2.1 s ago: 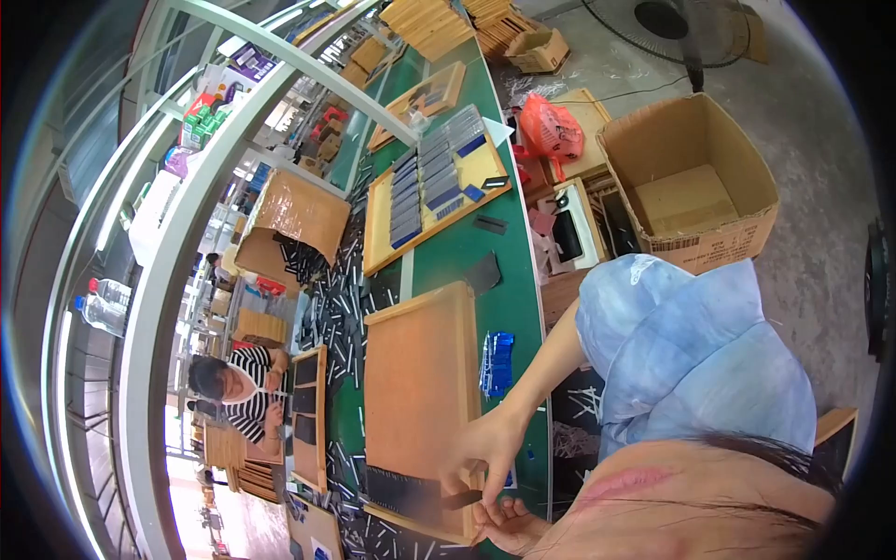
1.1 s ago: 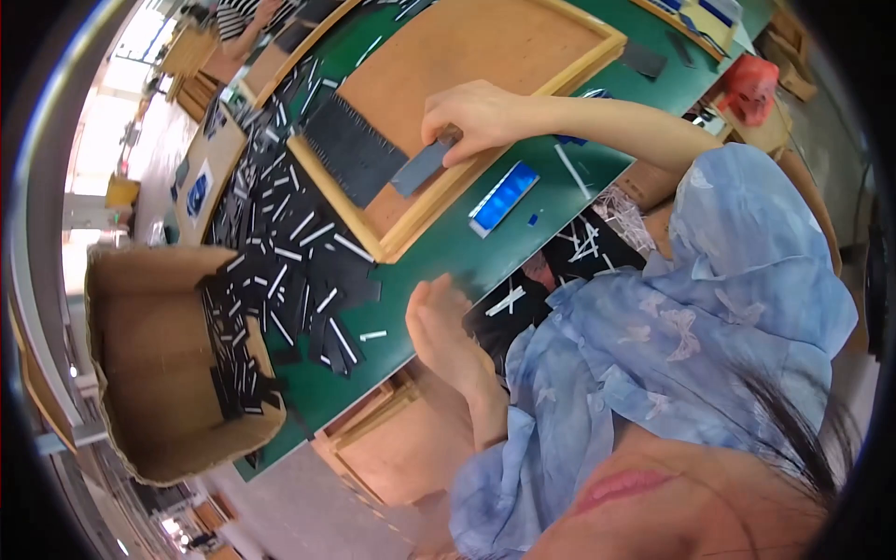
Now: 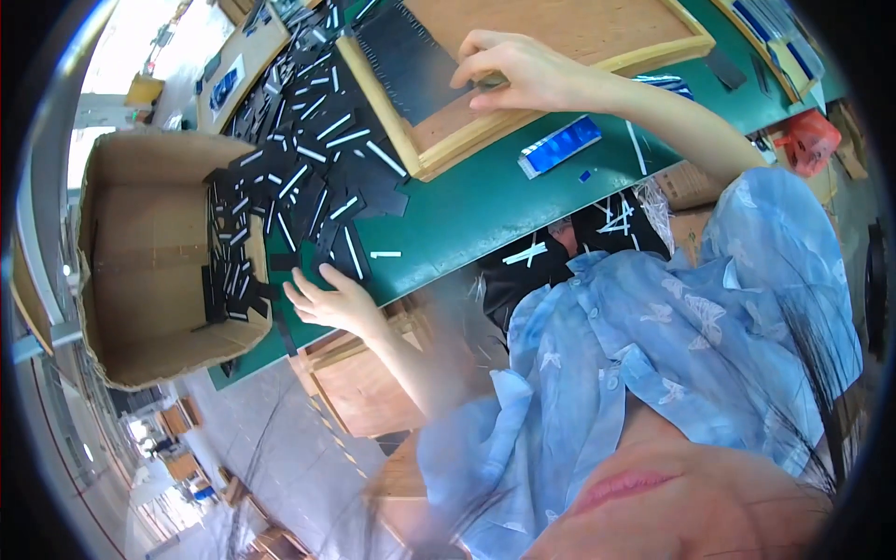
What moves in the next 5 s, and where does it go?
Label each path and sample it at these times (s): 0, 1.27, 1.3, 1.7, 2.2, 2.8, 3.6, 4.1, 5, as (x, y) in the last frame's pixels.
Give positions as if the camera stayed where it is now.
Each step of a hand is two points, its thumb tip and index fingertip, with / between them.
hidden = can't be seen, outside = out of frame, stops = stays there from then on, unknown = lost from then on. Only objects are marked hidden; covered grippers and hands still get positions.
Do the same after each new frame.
small green-handled blade tool: (490, 83) hidden hidden hidden (599, 209) hidden hidden hidden (645, 176)
black rectangular card: (308, 260) (435, 179) (435, 179) (411, 167) (429, 182) (432, 205) (434, 207) (438, 205) (538, 187)
left hand: (325, 268)/(305, 272) (392, 187)/(375, 177) (390, 193)/(374, 183) (389, 208)/(375, 196) (442, 240)/(407, 215) (429, 226)/(425, 203) (419, 217)/(414, 205) (422, 243)/(430, 217) (443, 219)/(513, 187)
right hand: (477, 107)/(463, 88) (512, 190)/(512, 156) (511, 190)/(510, 158) (577, 270)/(570, 245) (584, 235)/(577, 218) (612, 155)/(602, 131) (586, 154)/(586, 141) (587, 155)/(579, 135) (615, 187)/(603, 163)

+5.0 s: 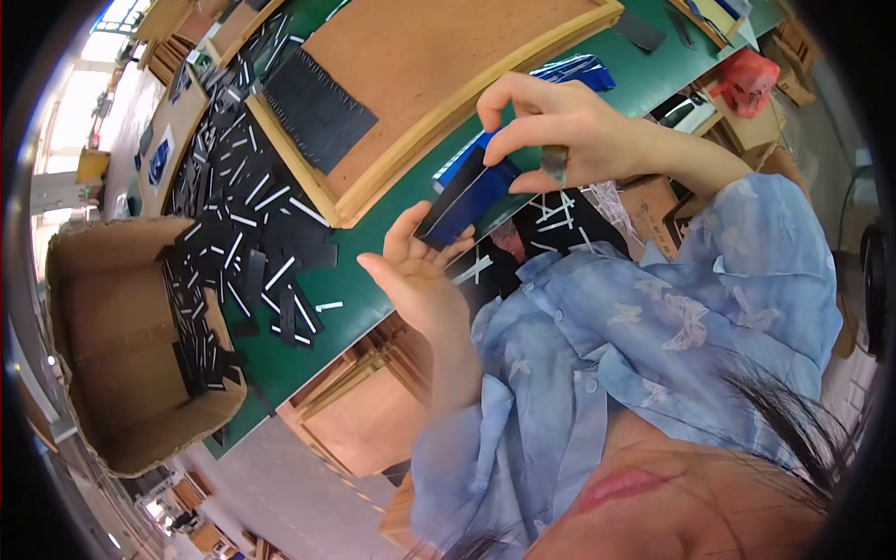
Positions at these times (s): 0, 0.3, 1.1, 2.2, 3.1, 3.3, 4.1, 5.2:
small green-handled blade tool: (556, 162) (553, 161) (545, 159) (519, 123) (370, 117) (382, 132) (462, 97) (532, 130)
black rectangular card: (452, 199) (450, 201) (467, 208) (447, 210) (346, 148) (341, 154) (353, 148) (353, 148)
black rectangular card: (287, 315) (287, 315) (287, 315) (287, 315) (286, 313) (284, 313) (413, 234) (391, 227)
shiny blue segmented strip: (473, 200) (469, 201) (475, 208) (450, 209) hidden hidden hidden hidden
left hand: (353, 259)/(422, 207) (355, 263)/(424, 210) (413, 226)/(428, 210) (395, 235)/(401, 226) (289, 331)/(273, 334) (293, 327)/(282, 337) (387, 238)/(402, 213) (338, 273)/(353, 245)
right hand: (527, 181)/(502, 161) (524, 184)/(499, 160) (520, 198)/(501, 174) (478, 167)/(466, 160) (376, 141)/(360, 126) (383, 155)/(363, 141) (443, 223)/(428, 202) (515, 144)/(495, 126)

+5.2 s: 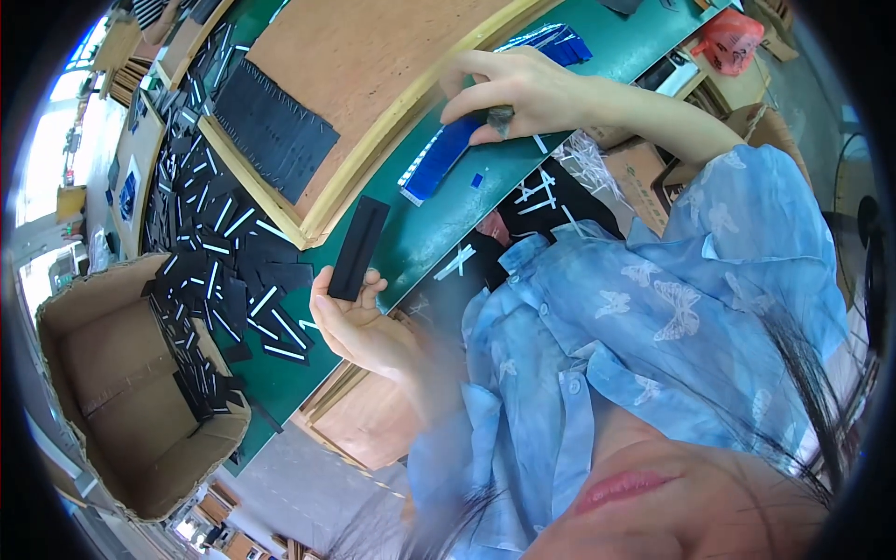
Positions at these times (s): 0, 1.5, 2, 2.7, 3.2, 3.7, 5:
small green-handled blade tool: (500, 118) (508, 149) (478, 151) (432, 158) (326, 134) (328, 127) hidden
black rectangular card: (358, 248) (434, 207) (425, 213) (375, 198) (311, 177) (305, 178) (316, 173)
black rectangular card: (286, 351) (286, 351) (286, 351) (286, 351) (286, 351) (292, 351) (408, 235)
shiny blue segmented strip: (438, 157) (435, 210) (428, 216) (377, 203) hidden hidden hidden
left hand: (312, 302)/(325, 267) (371, 238)/(386, 214) (381, 250)/(383, 228) (339, 236)/(390, 186) (369, 277)/(365, 258) (309, 336)/(292, 348) (367, 241)/(378, 209)
right hand: (483, 134)/(458, 118) (482, 200)/(457, 172) (448, 181)/(448, 135) (405, 241)/(368, 197) (341, 152)/(322, 139) (331, 148)/(305, 136) (403, 217)/(393, 187)

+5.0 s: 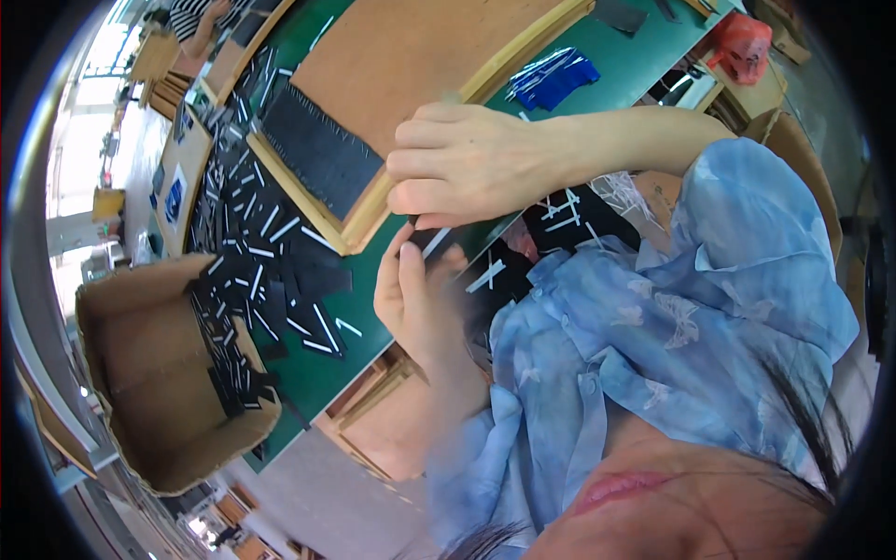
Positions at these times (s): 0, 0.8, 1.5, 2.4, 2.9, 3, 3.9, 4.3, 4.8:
small green-handled blade tool: hidden (501, 156) (530, 173) (524, 181) (527, 186) (524, 190) (524, 190) (516, 190) (506, 185)
black rectangular card: (433, 242) (403, 248) (422, 230) (450, 226) (454, 224) (456, 226) (454, 228) (459, 231) (458, 234)
shiny blue segmented strip: hidden (460, 185) (463, 201) (460, 227) (463, 226) (464, 229) (462, 229) stops
left hand: (399, 247)/(409, 222) (370, 279)/(371, 260) (360, 280)/(393, 241) (371, 282)/(424, 231) (375, 279)/(425, 229) (375, 278)/(427, 231) (377, 280)/(424, 234) (409, 257)/(427, 234) (409, 255)/(423, 237)
right hand: (429, 226)/(419, 201) (498, 177)/(480, 160) (511, 176)/(483, 169) (508, 201)/(479, 183) (512, 204)/(482, 186) (510, 208)/(481, 188) (510, 206)/(484, 188) (502, 213)/(474, 195) (492, 223)/(470, 206)

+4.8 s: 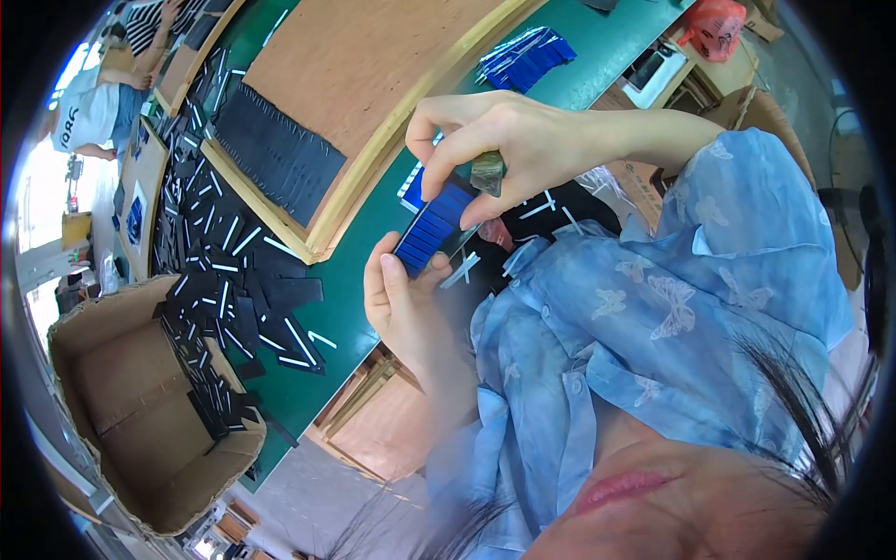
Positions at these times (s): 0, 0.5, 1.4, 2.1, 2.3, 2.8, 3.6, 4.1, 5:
small green-handled blade tool: (487, 172) (474, 163) (465, 171) (388, 98) (364, 77) (454, 9) hidden hidden hidden
black rectangular card: (433, 228) (435, 224) (430, 217) (332, 190) (335, 172) (335, 172) hidden hidden hidden
left hand: (381, 257)/(394, 235) (374, 262)/(389, 235) (365, 257)/(389, 227) (333, 254)/(328, 229) (338, 202)/(321, 184) (317, 166)/(289, 159) unknown
right hand: (472, 215)/(448, 198) (471, 216)/(435, 187) (446, 234)/(403, 203) (341, 166)/(320, 140) (344, 116)/(332, 107) (409, 85)/(371, 63) unknown

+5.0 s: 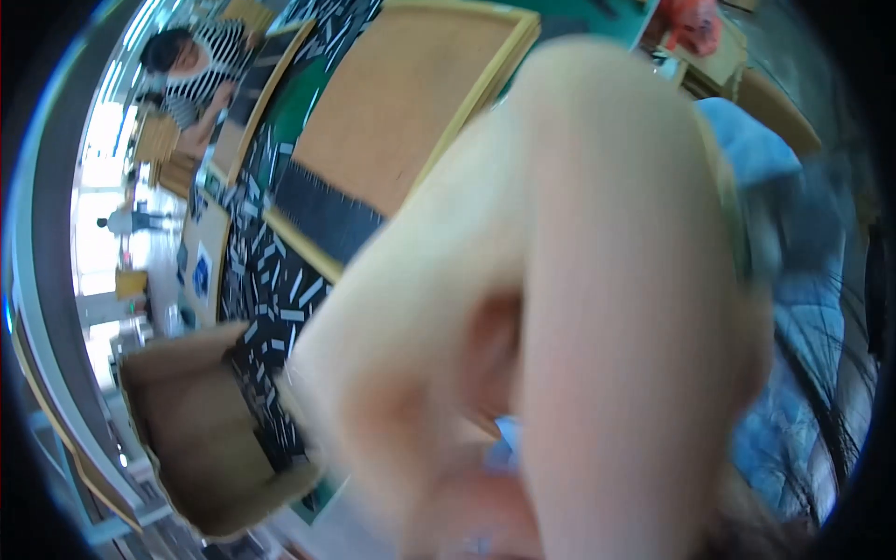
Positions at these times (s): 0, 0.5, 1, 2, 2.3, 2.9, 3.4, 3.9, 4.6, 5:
small green-handled blade tool: (742, 231) (438, 188) hidden hidden outside (384, 36) (408, 172) (414, 197) (403, 246) hidden
black rectangular card: hidden hidden hidden hidden hidden hidden (285, 375) (383, 253) (435, 259) (440, 270)
left hand: (351, 530)/(352, 534) (300, 337)/(281, 329) (311, 302)/(287, 296) (194, 416)/(173, 390) (202, 458)/(177, 431) (326, 332)/(305, 323) (295, 383)/(285, 383) (370, 290)/(358, 278) (416, 282)/(419, 263) (419, 287)/(426, 269)
right hand: (674, 330)/(464, 95) (718, 453)/(115, 131) (688, 353)/(92, 229) unknown

